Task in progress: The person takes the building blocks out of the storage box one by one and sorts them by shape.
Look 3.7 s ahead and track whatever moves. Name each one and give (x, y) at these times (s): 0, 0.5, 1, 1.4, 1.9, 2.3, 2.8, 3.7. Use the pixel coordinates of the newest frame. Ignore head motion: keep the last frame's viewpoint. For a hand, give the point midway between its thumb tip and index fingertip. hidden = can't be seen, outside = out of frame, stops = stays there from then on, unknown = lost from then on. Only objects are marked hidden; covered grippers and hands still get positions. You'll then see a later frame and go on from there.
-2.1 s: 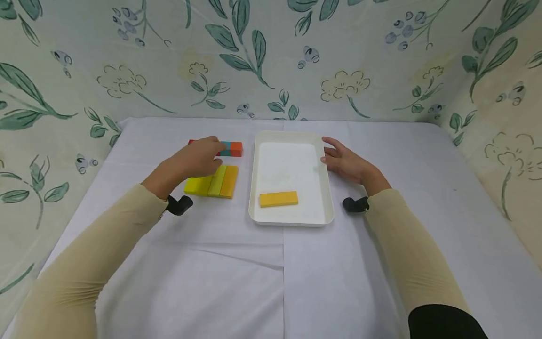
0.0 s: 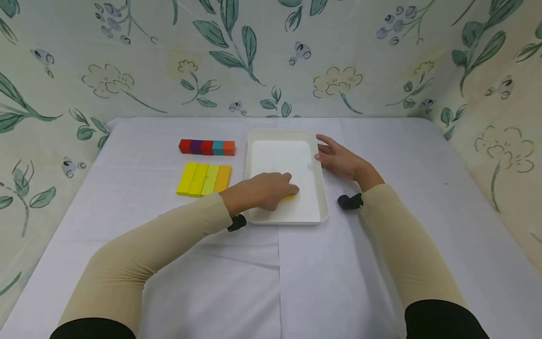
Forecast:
orange-yellow rectangular block: (278, 195) (279, 193) (278, 184) (261, 169) (202, 159) (166, 165) (166, 174) (172, 175)
left hand: (291, 200) (293, 194) (291, 184) (273, 168) (212, 155) (178, 157) (177, 167) (184, 169)

